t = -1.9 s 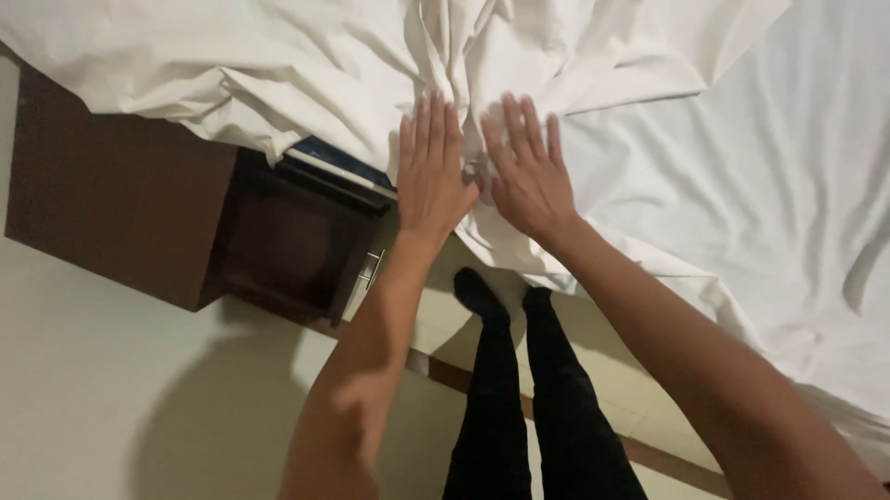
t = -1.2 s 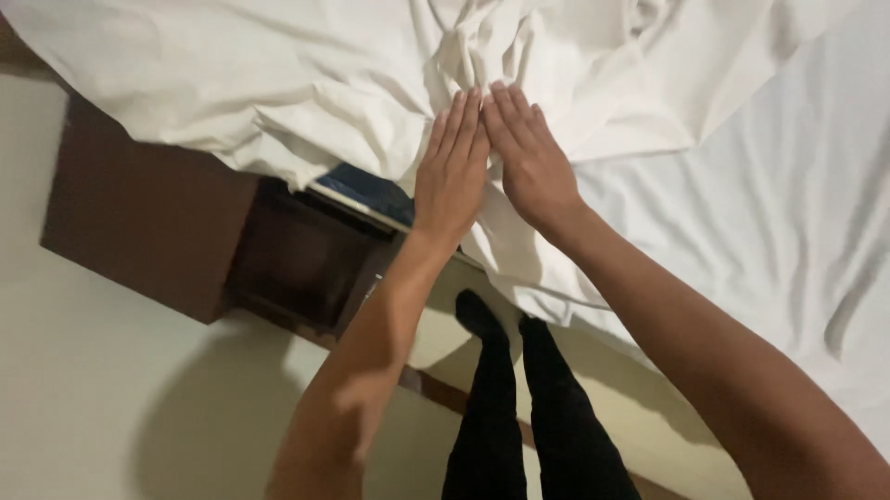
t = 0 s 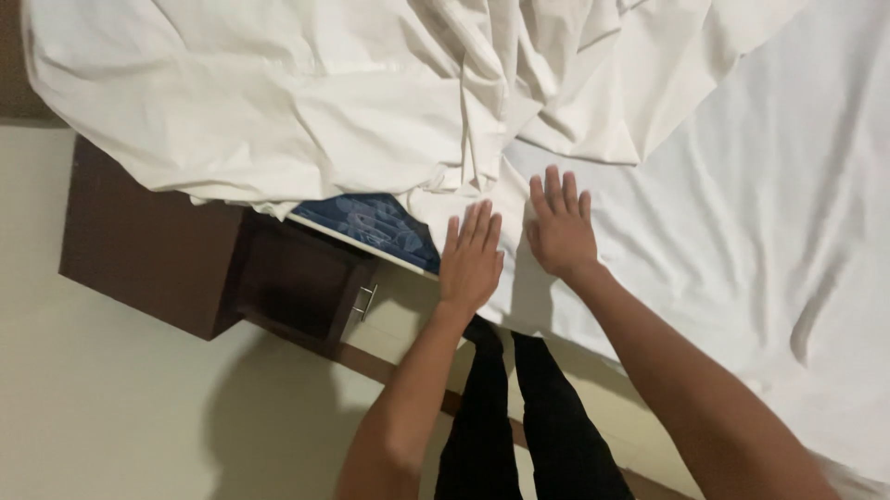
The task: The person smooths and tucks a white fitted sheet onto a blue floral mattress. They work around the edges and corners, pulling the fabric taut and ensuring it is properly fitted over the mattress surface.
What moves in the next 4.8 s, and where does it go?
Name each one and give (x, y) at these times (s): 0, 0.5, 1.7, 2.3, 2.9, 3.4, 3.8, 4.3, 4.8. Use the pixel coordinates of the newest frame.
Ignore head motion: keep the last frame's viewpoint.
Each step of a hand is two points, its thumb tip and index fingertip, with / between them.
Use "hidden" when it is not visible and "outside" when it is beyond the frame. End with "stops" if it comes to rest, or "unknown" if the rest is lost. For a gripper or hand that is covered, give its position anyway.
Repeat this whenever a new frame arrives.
white bed sheet: (542, 139) (542, 121) (517, 60) (549, 127) (539, 139) (534, 138) (524, 141) (533, 149) (549, 160)
left hand: (499, 251)/(493, 213) (437, 206)/(438, 163) (267, 22)/outside (448, 171)/(475, 129) (434, 206)/(453, 148) (424, 194)/(449, 162) (397, 241)/(409, 213) (473, 243)/(493, 205) (481, 249)/(500, 218)
right hand: (530, 226)/(537, 179) (500, 203)/(481, 156) outside (515, 195)/(551, 136) (439, 210)/(478, 152) (457, 206)/(463, 159) (429, 251)/(424, 214) (468, 261)/(488, 206) (479, 280)/(510, 223)

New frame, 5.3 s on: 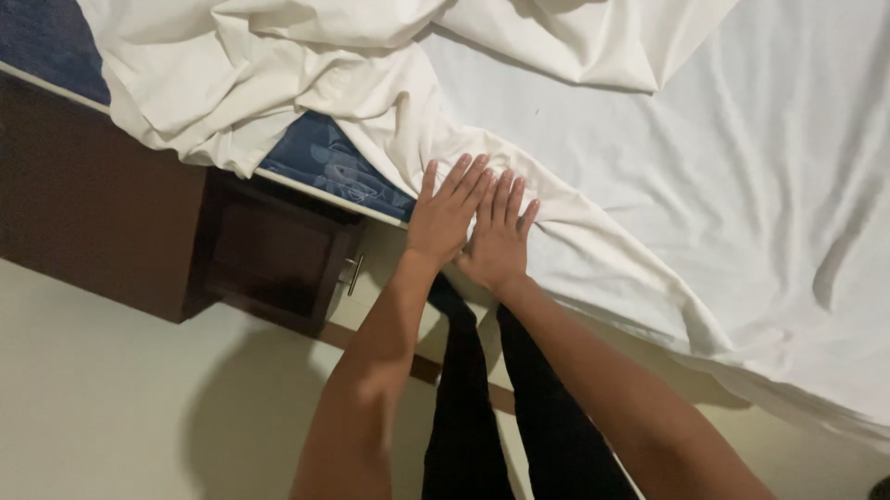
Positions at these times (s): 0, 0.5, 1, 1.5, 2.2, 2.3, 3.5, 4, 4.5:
white bed sheet: (549, 111) (547, 108) (553, 101) (561, 86) (598, 157) (600, 166) (601, 218) (612, 190) (613, 181)
left hand: (470, 210)/(489, 172) (465, 220)/(476, 189) (451, 264)/(468, 224) (473, 230)/(491, 198) (474, 247)/(498, 217) (471, 250)/(496, 221) (500, 289)/(508, 262) (515, 252)/(516, 214) (506, 233)/(507, 197)
right hand: (451, 242)/(497, 178) (482, 240)/(488, 190) (483, 295)/(483, 228) (498, 278)/(505, 203) (491, 274)/(508, 219) (492, 271)/(507, 221) (522, 275)/(539, 231) (520, 257)/(534, 216) (517, 250)/(530, 213)

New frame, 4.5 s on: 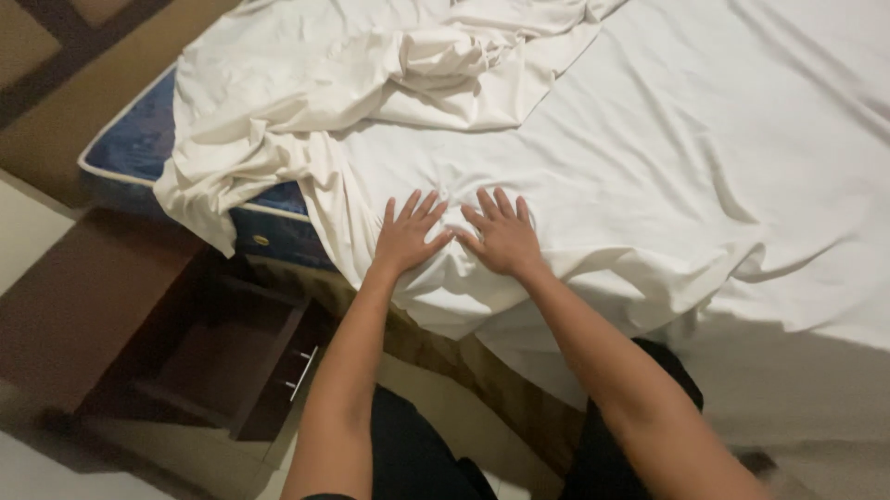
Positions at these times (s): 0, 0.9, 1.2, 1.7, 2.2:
white bed sheet: (515, 146) (526, 128) (516, 133) (507, 156) (531, 133)
left hand: (451, 237)/(444, 203) (448, 240)/(442, 209) (453, 268)/(441, 226) (435, 271)/(442, 226) (456, 268)/(454, 224)
right hand: (458, 235)/(465, 205) (463, 242)/(462, 214) (467, 266)/(469, 222) (454, 267)/(452, 222) (467, 244)/(469, 210)

